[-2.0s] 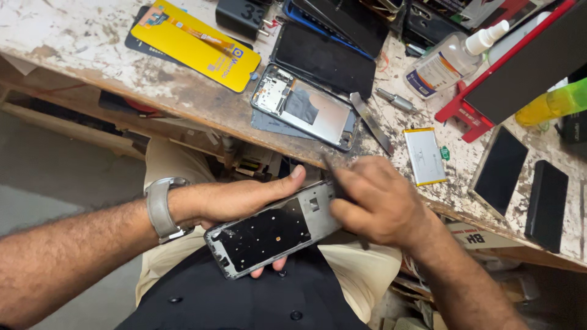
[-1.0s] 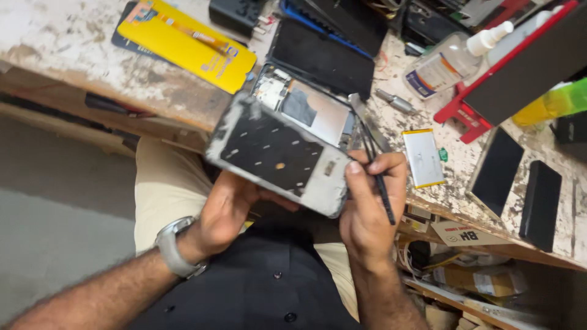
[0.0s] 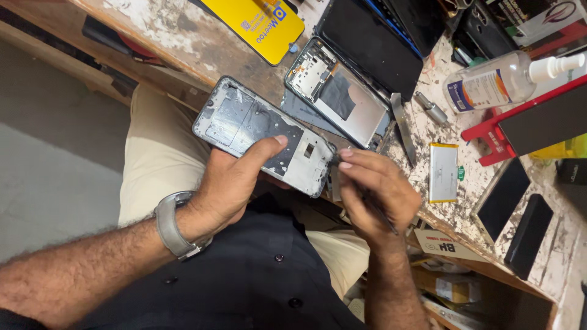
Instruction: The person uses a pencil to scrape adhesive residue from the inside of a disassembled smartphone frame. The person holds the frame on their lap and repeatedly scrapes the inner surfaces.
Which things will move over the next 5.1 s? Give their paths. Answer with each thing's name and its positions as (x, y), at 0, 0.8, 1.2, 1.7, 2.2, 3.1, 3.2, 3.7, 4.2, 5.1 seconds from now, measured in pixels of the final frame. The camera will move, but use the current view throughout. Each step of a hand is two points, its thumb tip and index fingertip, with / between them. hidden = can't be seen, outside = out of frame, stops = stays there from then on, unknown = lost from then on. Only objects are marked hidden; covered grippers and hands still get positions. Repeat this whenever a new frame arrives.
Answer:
silver and black smartphone frame: (264, 137) (260, 134) (263, 133) (266, 136) (266, 138) (267, 139) (269, 137) (279, 148) (287, 163) (282, 157)
black pencil-like tweezers: (369, 199) (345, 179) (347, 172) (366, 175) (372, 170) (387, 127) (393, 131) (360, 146) (318, 171) (524, 191)
left hand: (278, 141)/(281, 133) (278, 141)/(280, 129) (282, 141)/(284, 128) (281, 141)/(284, 129) (280, 143)/(283, 129) (281, 143)/(285, 129) (281, 144)/(285, 130) (297, 164)/(301, 153) (311, 183)/(316, 169) (292, 165)/(294, 148)
right hand: (341, 171)/(345, 163) (324, 164)/(323, 157) (327, 163)/(329, 154) (338, 160)/(346, 155) (342, 155)/(351, 152) (350, 129)/(361, 124) (360, 134)/(372, 129) (340, 158)/(346, 139) (338, 179)/(344, 168) (524, 188)/(486, 185)

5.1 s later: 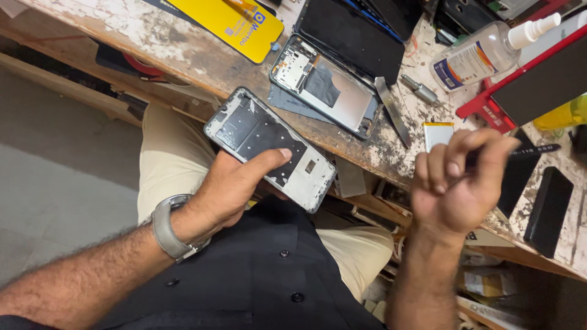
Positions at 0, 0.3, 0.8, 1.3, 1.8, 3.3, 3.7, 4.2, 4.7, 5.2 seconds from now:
silver and black smartphone frame: (271, 149) (269, 151) (256, 138) (254, 139) (257, 138) (262, 140) (262, 140) (263, 140) (257, 139) (258, 137)
black pencil-like tweezers: (509, 154) (467, 198) (397, 182) (375, 199) (362, 200) (375, 191) (371, 194) (365, 188) (325, 160) (327, 157)
left hand: (281, 156)/(282, 140) (285, 158)/(288, 136) (270, 146)/(270, 132) (266, 143)/(266, 128) (274, 146)/(278, 140) (273, 144)/(274, 130) stops
right hand: (510, 152)/(471, 153) (539, 193)/(454, 194) (376, 173)/(385, 164) (348, 175)/(351, 167) (339, 172)/(341, 166) (350, 174)/(354, 170) (349, 175)/(352, 170) (335, 167)/(337, 160) (310, 154)/(310, 144) (297, 140)/(296, 130)

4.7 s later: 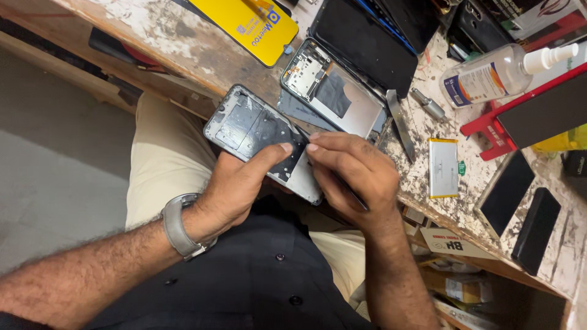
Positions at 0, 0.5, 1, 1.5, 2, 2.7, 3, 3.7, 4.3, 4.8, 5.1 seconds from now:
black pencil-like tweezers: (336, 174) (341, 173) (311, 156) (299, 146) (314, 153) (294, 134) (291, 138) (293, 132) (301, 132) stops
right hand: (320, 166)/(323, 157) (310, 152)/(311, 143) (286, 141)/(285, 128) (270, 128)/(266, 115) (280, 132)/(278, 120) (268, 125)/(270, 118) (265, 130)/(267, 124) (269, 126)/(267, 120) (276, 120)/(276, 114) (272, 117)/(274, 114) (272, 117)/(272, 111)

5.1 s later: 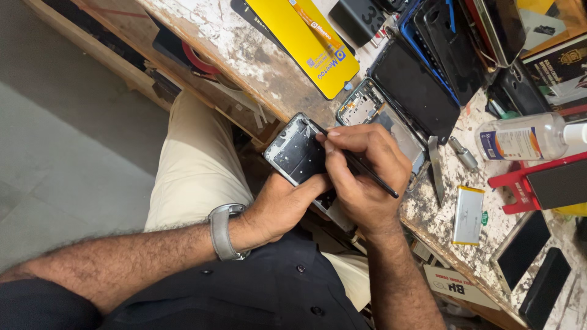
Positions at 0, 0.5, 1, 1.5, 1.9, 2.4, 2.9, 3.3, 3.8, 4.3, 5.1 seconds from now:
silver and black smartphone frame: (311, 169) (315, 171) (329, 209) stops
black pencil-like tweezers: (355, 160) (376, 149) (431, 222) (384, 217) (383, 211) (383, 211) (382, 210) (375, 198) (389, 205) stops
left hand: (327, 178)/(334, 164) (331, 181)/(336, 166) (336, 204)/(340, 200) (333, 202)/(341, 195) (335, 202)/(344, 192) (335, 202)/(344, 192) (335, 204)/(344, 193) (336, 211)/(341, 201) (338, 206)/(344, 198) stops
right hand: (332, 143)/(335, 138) (353, 136)/(357, 130) (416, 199)/(402, 188) (368, 191)/(375, 183) (367, 187)/(374, 179) (365, 185)/(373, 181) (366, 184)/(370, 180) (360, 178)/(363, 172) (369, 180)/(375, 176) stops

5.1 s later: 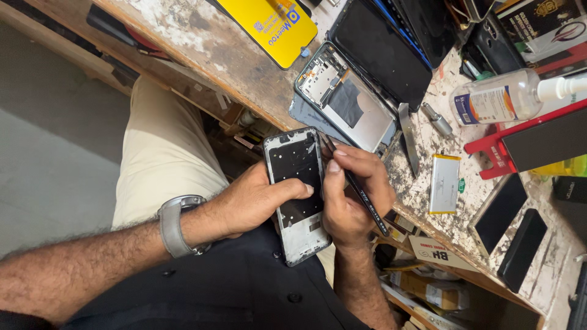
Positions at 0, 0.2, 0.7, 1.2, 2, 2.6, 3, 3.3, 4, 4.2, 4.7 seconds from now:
silver and black smartphone frame: (297, 196) (297, 196) (298, 197) (311, 208) (323, 230) (325, 221) (321, 218) (318, 216) (292, 215) (299, 224) (305, 236)
black pencil-like tweezers: (356, 187) (355, 187) (357, 191) (452, 187) (365, 184) (386, 193) (500, 169) (470, 153) (496, 234) (436, 207) (423, 233)
left hand: (305, 189)/(314, 184) (305, 188)/(315, 181) (304, 190)/(314, 183) (320, 209)/(337, 188) (335, 232)/(315, 225) (336, 227)/(323, 213) (331, 216)/(345, 201) (327, 214)/(344, 202) (270, 125)/(350, 159) (268, 135)/(350, 150) (290, 150)/(362, 169)
right hand: (335, 162)/(340, 157) (335, 162)/(339, 157) (337, 165)/(341, 159) (425, 164)/(408, 153) (378, 190)/(391, 188) (384, 186)/(396, 181) (473, 155)/(480, 151) (464, 145)/(476, 133) (542, 254)/(480, 225) (456, 223)/(446, 211) (403, 209)/(413, 202)

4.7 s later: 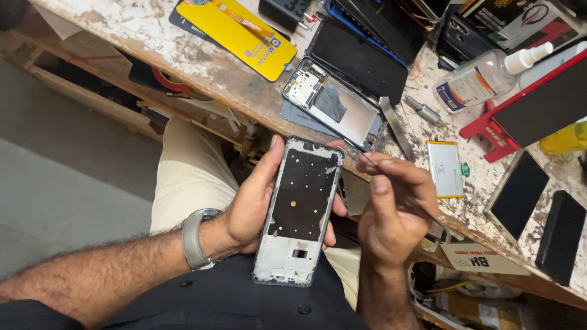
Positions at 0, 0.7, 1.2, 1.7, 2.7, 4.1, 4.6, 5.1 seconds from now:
black pencil-like tweezers: (402, 192) (367, 198) (369, 195) (372, 200) (380, 201) (361, 200) stops
left hand: (272, 137)/(341, 148) (280, 141)/(345, 150) (282, 147)/(342, 174) (281, 149)/(339, 194) (276, 145)/(343, 175) (281, 152)/(341, 190) (280, 151)/(341, 188) (281, 150)/(340, 197)
right hand: (380, 174)/(388, 166) (343, 179)/(351, 172) (347, 178)/(353, 174) (348, 177)/(356, 174) (358, 179)/(365, 178) (337, 180)/(345, 177) (337, 178)/(346, 175) (333, 179)/(341, 176)

